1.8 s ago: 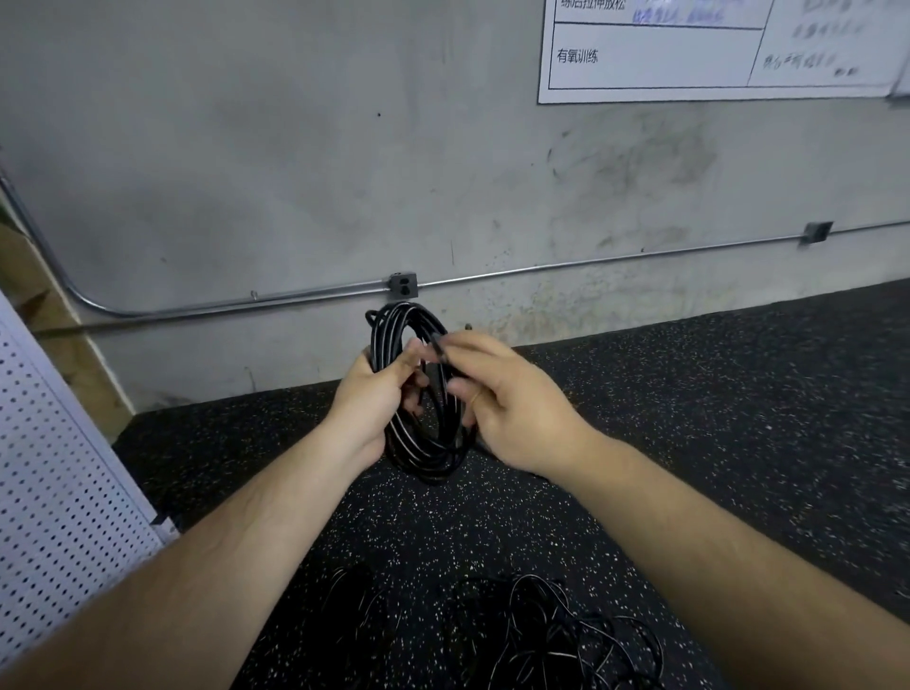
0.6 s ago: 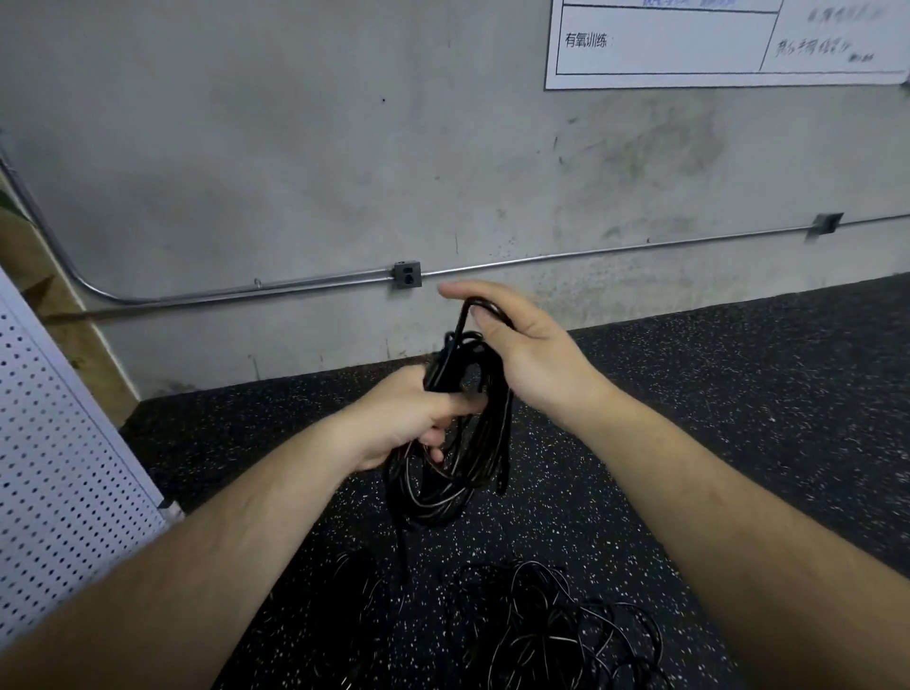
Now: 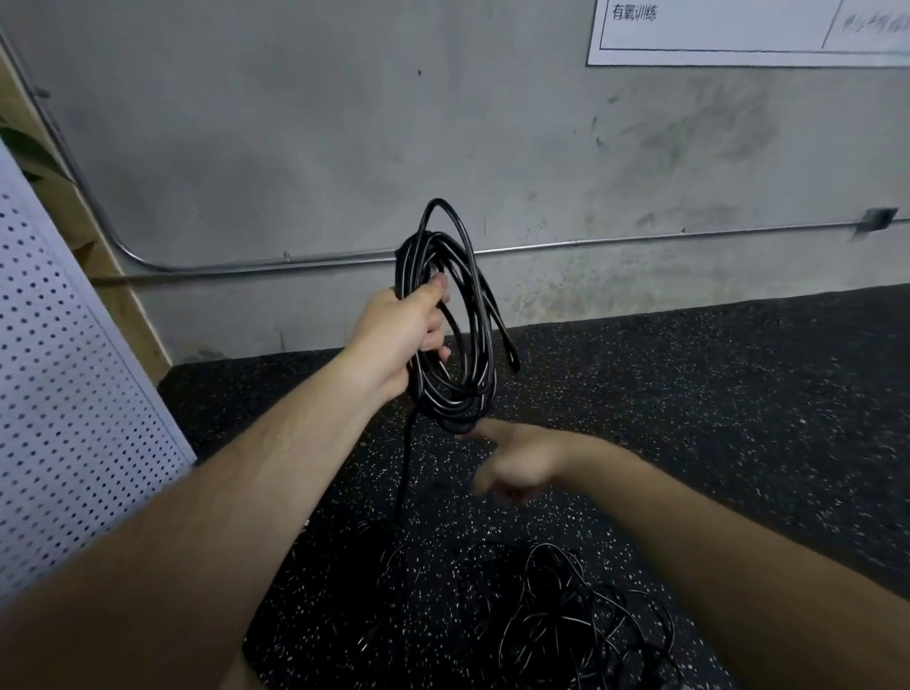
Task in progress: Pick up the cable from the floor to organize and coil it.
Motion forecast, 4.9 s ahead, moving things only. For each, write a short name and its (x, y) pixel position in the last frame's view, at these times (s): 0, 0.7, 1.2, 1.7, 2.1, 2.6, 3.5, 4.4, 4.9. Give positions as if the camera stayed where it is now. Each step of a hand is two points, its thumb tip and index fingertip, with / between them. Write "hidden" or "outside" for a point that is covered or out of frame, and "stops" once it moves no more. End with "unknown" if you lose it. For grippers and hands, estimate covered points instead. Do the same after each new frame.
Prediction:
coiled black power cable: (452, 324) (428, 338) (435, 338) (439, 354) (447, 365) (476, 402) (457, 372) (484, 393) (501, 383)
left hand: (446, 277)/(450, 300) (426, 290)/(429, 313) (434, 292)/(438, 314) (429, 301)/(433, 326) (446, 308)/(442, 337) (493, 350)/(478, 369) (480, 315)/(499, 352) (488, 394)/(473, 397) (513, 356)/(506, 352)
right hand: (481, 490)/(459, 443) (400, 484)/(401, 492) (406, 482)/(399, 503) (582, 338)/(570, 334) (523, 332)/(499, 326) (555, 308)/(528, 301) (497, 413)/(469, 404) (493, 397)/(509, 311) (522, 381)/(507, 347)

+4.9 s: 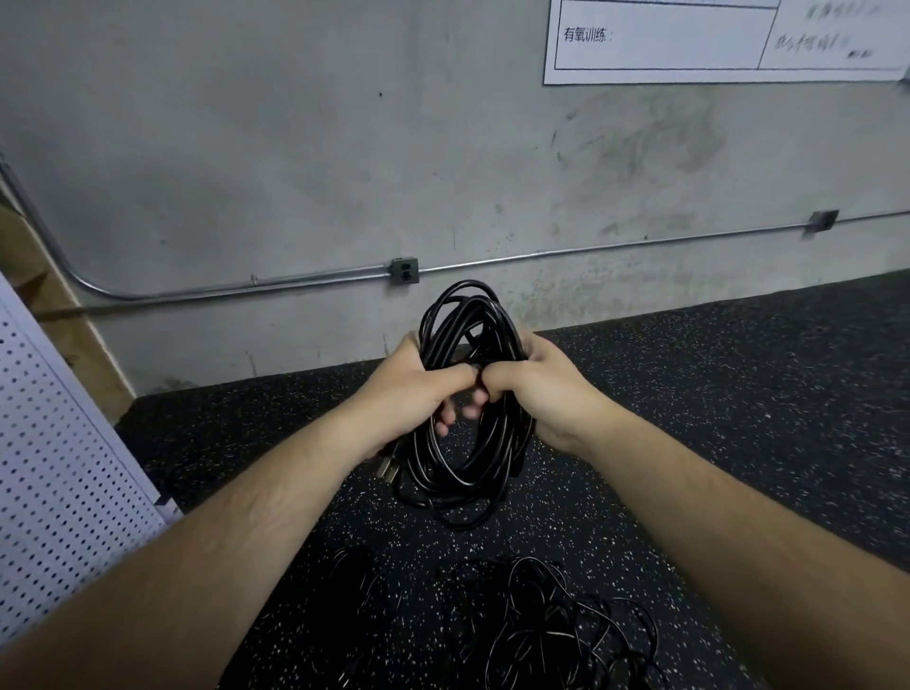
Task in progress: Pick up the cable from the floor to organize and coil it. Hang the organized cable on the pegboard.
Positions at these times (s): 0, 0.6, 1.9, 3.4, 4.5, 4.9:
coiled black power cable: (466, 401) (433, 399) (345, 415) (294, 437) outside outside
left hand: (476, 374)/(470, 369) (428, 368)/(415, 375) (356, 431)/(334, 337) (309, 438)/(306, 399) outside outside
right hand: (487, 397)/(470, 364) (441, 365)/(451, 368) (337, 359)/(345, 362) (317, 427)/(312, 422) outside outside

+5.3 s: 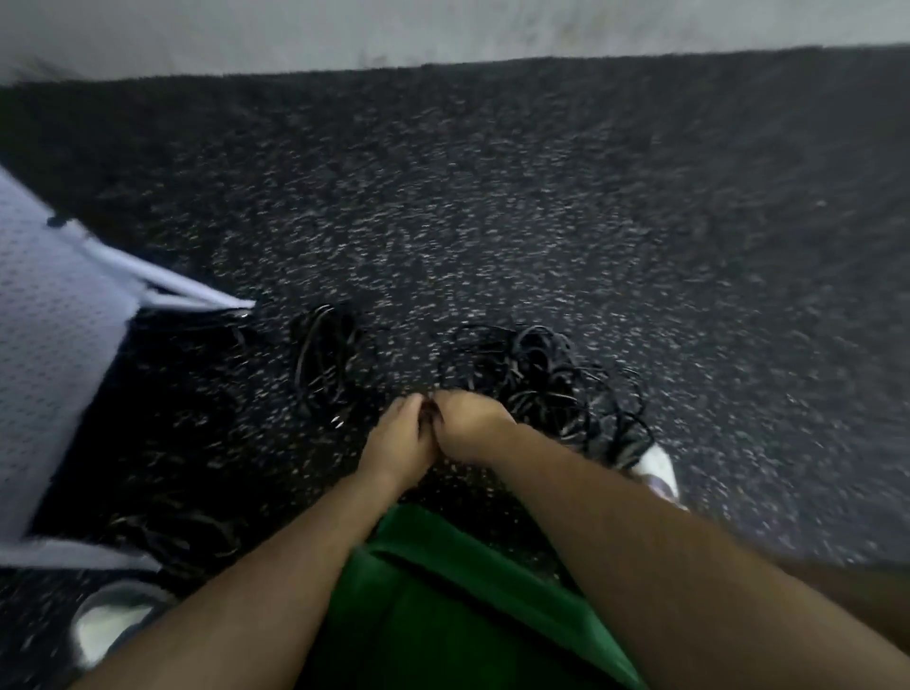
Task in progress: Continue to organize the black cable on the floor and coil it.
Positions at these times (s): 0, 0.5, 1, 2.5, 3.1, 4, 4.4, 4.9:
long loose black cable: (547, 384) (542, 388) (637, 227) outside (456, 89) outside outside (500, 62)
left hand: (433, 422)/(429, 424) (555, 408)/(566, 352) (808, 307)/(706, 258) unknown
right hand: (434, 420)/(435, 413) (591, 392)/(584, 379) outside unknown

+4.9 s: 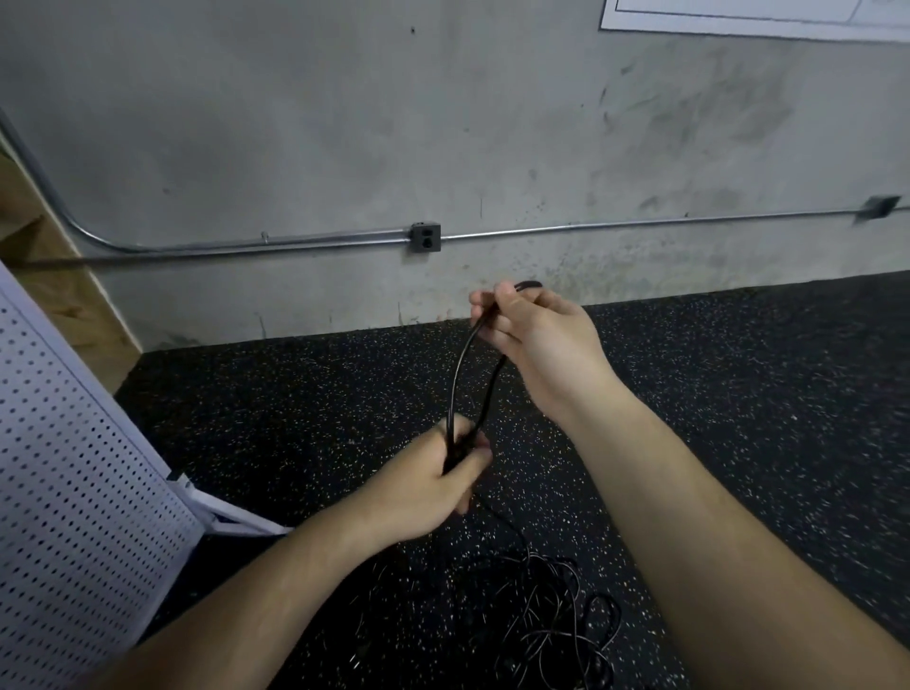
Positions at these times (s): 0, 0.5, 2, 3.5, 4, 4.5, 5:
long loose black cable: (472, 384) (422, 394) (320, 383) (401, 405) (409, 419) (357, 400) (309, 434)
left hand: (490, 450)/(490, 452) (439, 388)/(423, 382) (223, 261)/(237, 297) (372, 310)/(367, 333) (398, 320)/(401, 382) (346, 286)/(326, 335) (302, 323)/(279, 358)
right hand: (501, 287)/(495, 291) (438, 401)/(430, 374) (342, 479)/(344, 503) (430, 392)/(405, 356) (435, 345)/(414, 365) (424, 541)/(388, 488) (421, 484)/(454, 514)

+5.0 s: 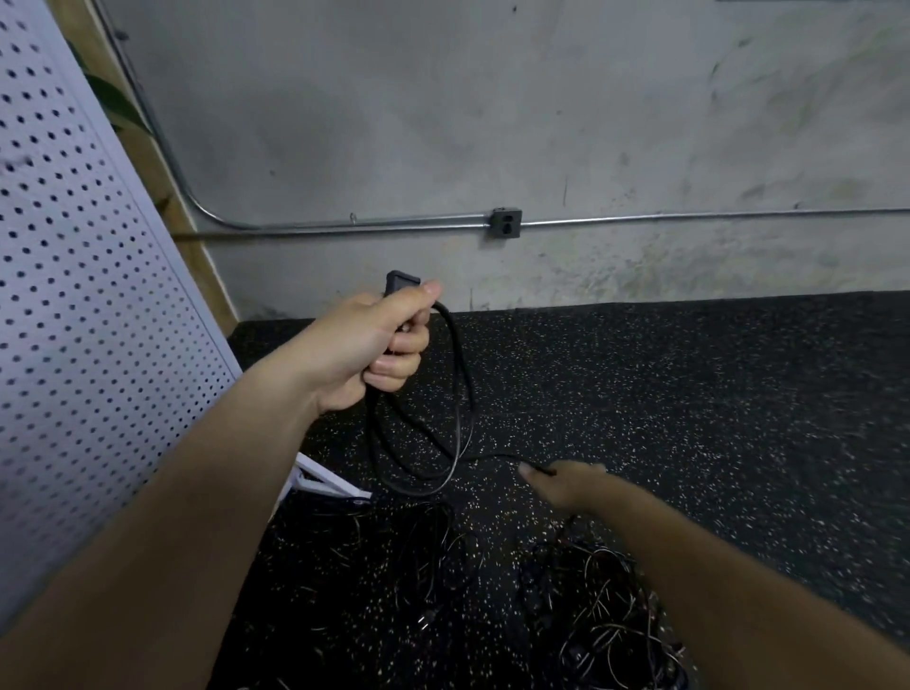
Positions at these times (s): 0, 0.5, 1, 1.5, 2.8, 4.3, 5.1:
long loose black cable: (421, 398) (513, 389) (517, 373) (550, 400) (529, 378) (470, 347) (555, 407)
left hand: (439, 287)/(419, 319) (520, 302)/(497, 339) (511, 271)/(496, 305) (567, 329)/(571, 349) (524, 290)/(539, 295) (468, 265)/(455, 284) (571, 326)/(566, 347)
right hand: (515, 462)/(542, 497) (575, 369)/(554, 355) (646, 378)/(615, 377) (594, 364)/(574, 349) (550, 390)/(545, 419) (572, 428)/(577, 453) (574, 332)/(606, 322)

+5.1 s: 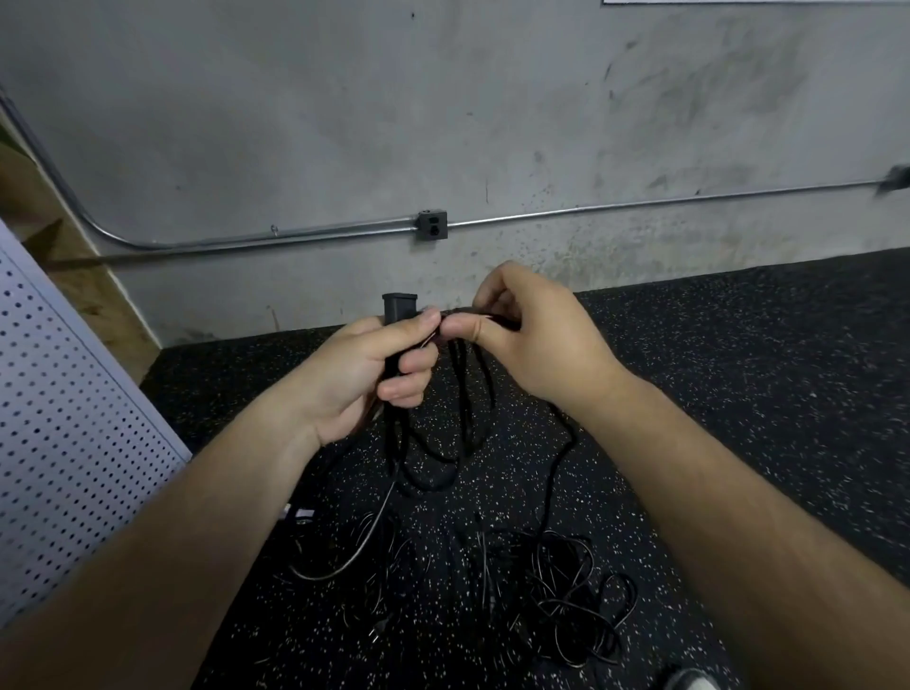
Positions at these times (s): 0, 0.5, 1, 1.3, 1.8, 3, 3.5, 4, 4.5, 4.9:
long loose black cable: (434, 398) (413, 390) (414, 383) (433, 392) (417, 386) (387, 377) (375, 398) (402, 358) (417, 395) (403, 420)
left hand: (440, 318)/(438, 339) (427, 323)/(443, 332) (411, 320)/(418, 325) (435, 322)/(443, 347) (403, 288)/(407, 317) (339, 273)/(340, 297) (381, 334)/(383, 358) (385, 307)/(402, 324) (372, 302)/(376, 326) (382, 338)/(360, 338)
right hand: (442, 323)/(478, 311) (443, 324)/(467, 348) (459, 307)/(480, 337) (450, 311)/(450, 321) (466, 362)/(471, 359) (418, 473)/(436, 488) (443, 380)/(423, 377) (389, 391)/(395, 393) (406, 367)/(419, 330) (395, 371)/(414, 412)

